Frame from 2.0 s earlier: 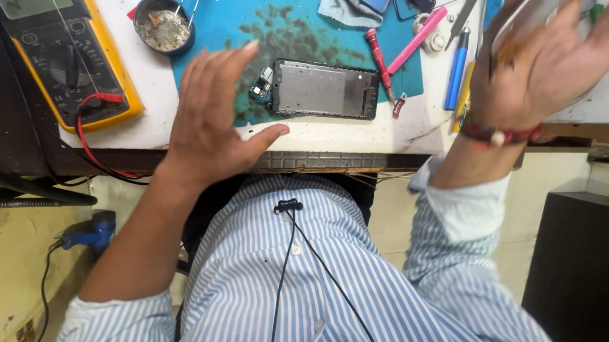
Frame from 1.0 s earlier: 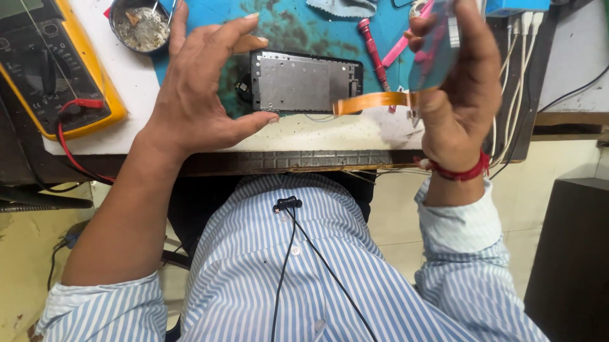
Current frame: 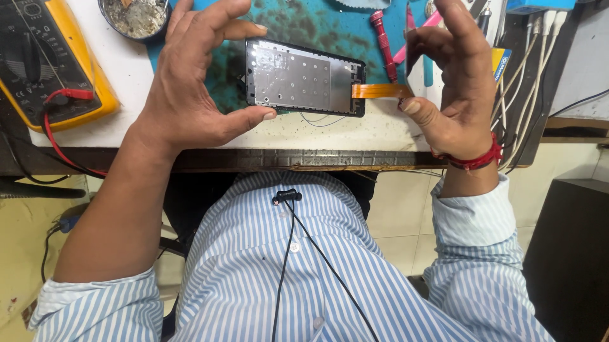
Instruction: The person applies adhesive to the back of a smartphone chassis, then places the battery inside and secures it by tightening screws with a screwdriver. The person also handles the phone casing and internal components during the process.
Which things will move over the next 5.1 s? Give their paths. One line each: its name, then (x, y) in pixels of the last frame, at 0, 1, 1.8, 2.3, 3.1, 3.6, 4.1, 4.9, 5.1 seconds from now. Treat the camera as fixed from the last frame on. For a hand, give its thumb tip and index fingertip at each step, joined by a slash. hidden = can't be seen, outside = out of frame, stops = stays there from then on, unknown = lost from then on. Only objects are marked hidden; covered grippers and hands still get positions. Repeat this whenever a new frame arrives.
black smartphone chassis: (305, 79) (306, 86) (307, 88) (303, 90) (286, 93) (288, 90) (309, 95) (275, 84) (273, 88)
phone display with orange flex cable: (409, 48) (398, 56) (376, 68) (373, 69) (323, 79) (307, 90) (313, 94) (272, 84) (270, 88)
left hand: (272, 113)/(239, 10) (286, 130)/(249, 22) (290, 130)/(255, 25) (292, 135)/(266, 43) (298, 139)/(270, 51) (297, 141)/(263, 38) (298, 149)/(236, 14) (226, 75)/(236, 70) (223, 79)/(230, 74)
right hand: (399, 111)/(450, 15) (383, 121)/(434, 6) (362, 126)/(418, 15) (359, 127)/(417, 15) (325, 145)/(355, 49) (315, 147)/(335, 67) (308, 130)/(314, 85) (373, 90)/(370, 61) (346, 97)/(339, 96)

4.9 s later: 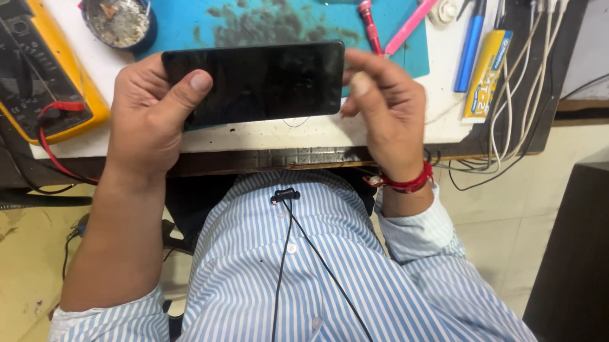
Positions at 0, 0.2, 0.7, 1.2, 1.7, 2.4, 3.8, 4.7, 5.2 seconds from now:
black smartphone chassis: (253, 84) (252, 87) (262, 93) (264, 78) (234, 131) (230, 135) (233, 87) (247, 85) (248, 82)
phone display with orange flex cable: (253, 84) (252, 87) (262, 95) (266, 80) hidden hidden hidden hidden hidden
blue phone motherboard: (223, 92) (223, 92) (223, 92) (223, 92) (223, 92) (254, 29) (163, 67) (185, 69) (184, 51)
left hand: (205, 78)/(216, 71) (204, 81)/(211, 76) (214, 94)/(218, 89) (218, 92)/(186, 37) (216, 135)/(217, 129) (229, 140)/(236, 136) (184, 64)/(166, 49) (208, 95)/(194, 84) unknown
right hand: (357, 83)/(353, 53) (331, 92)/(325, 91) (336, 90)/(337, 84) (339, 77)/(344, 71) (334, 55)/(329, 54) (275, 49)/(285, 44) (255, 82)/(251, 60) (268, 103)/(267, 88) (270, 102)/(271, 91)

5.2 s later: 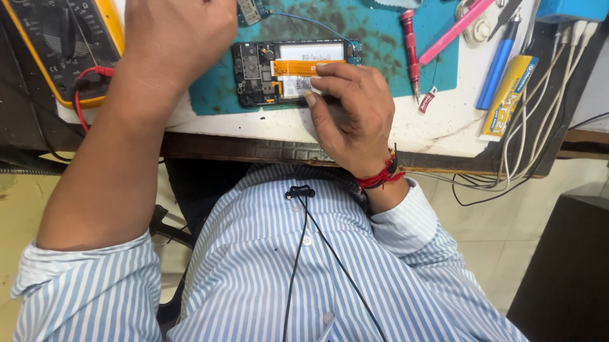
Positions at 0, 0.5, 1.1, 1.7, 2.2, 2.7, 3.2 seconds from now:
blue phone motherboard: (251, 28) (250, 11) (245, 53) (247, 63) (255, 68) stops

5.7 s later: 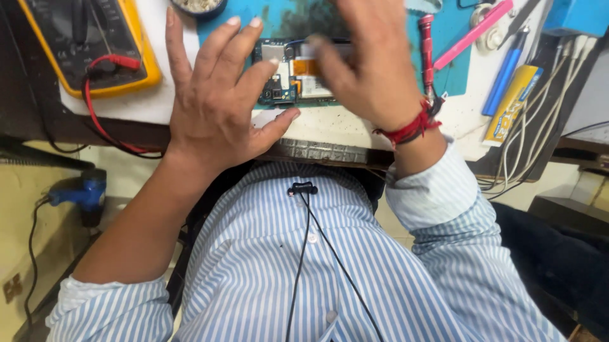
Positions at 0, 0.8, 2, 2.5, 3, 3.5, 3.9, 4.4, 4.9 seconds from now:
black smartphone chassis: (304, 73) (304, 73) (314, 63) (320, 64) (323, 64) (312, 64) (272, 58) (293, 59) (317, 59)
blue phone motherboard: (277, 72) (280, 76) (366, 45) stops
red precision screwdriver: (427, 55) (427, 55) (427, 55) (427, 55) (427, 55) (427, 55) (427, 55) (430, 59) (410, 108)
left hand: (291, 112)/(267, 68) (290, 112)/(273, 51) (265, 72)/(248, 9) (326, 125)/(322, 90) (327, 125)/(321, 90) (327, 137)/(325, 92) (298, 130)/(250, 58) (289, 112)/(271, 52) (285, 110)/(283, 55)
right hand: (321, 46)/outside (328, 70)/(304, 43) (363, 112)/(384, 74) (351, 125)/(372, 88) (366, 120)/(374, 86) (363, 112)/(374, 86) (320, 136)/(323, 107) (425, 83)/(444, 80) (379, 102)/(392, 98)

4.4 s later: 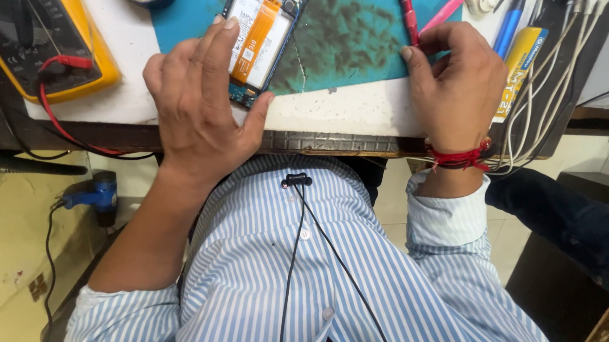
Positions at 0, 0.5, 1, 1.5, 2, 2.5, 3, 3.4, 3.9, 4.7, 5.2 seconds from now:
black smartphone chassis: (262, 40) (280, 37) (277, 33) (279, 31) (281, 32) (279, 33) (282, 32) (280, 32) (286, 33) stops
red precision screwdriver: (410, 23) (384, 80) (308, 91) (316, 82) (376, 59) (312, 81) (314, 68) (330, 51) (380, 36) (361, 41) (381, 14)
left hand: (262, 98)/(223, 34) (255, 96)/(237, 35) (247, 115)/(238, 90) (242, 112)/(238, 91) (243, 110)/(240, 94) (246, 114)/(243, 91) (247, 111)/(244, 90) (248, 109)/(245, 90) (247, 108)/(247, 90) (281, 115)/(280, 70) (295, 93)/(275, 22)
right hand: (410, 51)/(430, 45) (354, 77)/(369, 71) (285, 88)/(289, 72) (291, 78)/(296, 67) (345, 54)/(349, 50) (286, 79)/(291, 68) (286, 70)/(293, 67) (301, 60)/(306, 53) (345, 46)/(348, 40) (338, 38)/(364, 61) (346, 3)/(373, 30)

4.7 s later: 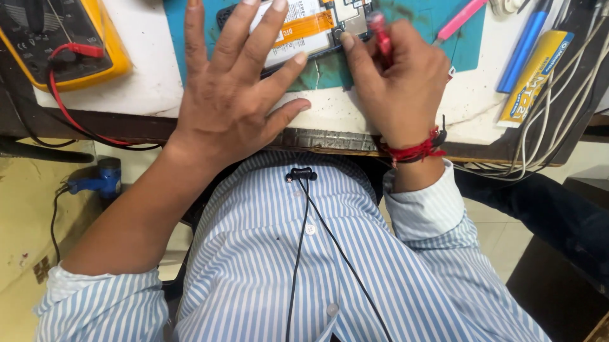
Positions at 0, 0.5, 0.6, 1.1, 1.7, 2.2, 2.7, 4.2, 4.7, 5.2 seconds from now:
black smartphone chassis: (304, 28) (308, 28) (317, 28) (312, 27) (299, 28) (304, 44) (304, 42) (345, 30) stops
red precision screwdriver: (382, 40) (405, 12) (389, 5) (385, 3) (382, 1) (374, 77) (331, 33) hidden (306, 73) (319, 61)
black plastic motherboard cover: hidden hidden hidden hidden hidden hidden hidden hidden (301, 24) (300, 54)
left hand: (293, 112)/(295, 66) (309, 91)/(294, 16) (321, 74)/outside (317, 63)/outside (296, 73)/outside (291, 100)/(255, 43) (270, 122)/(259, 108) (269, 56)/(246, 13) (242, 50)/(218, 7) (256, 65)/(267, 9)
right hand: (356, 35)/(382, 61) (367, 0)/(393, 29) outside/(370, 2) outside outside (346, 78)/(362, 70) (297, 91)/(333, 22) unknown

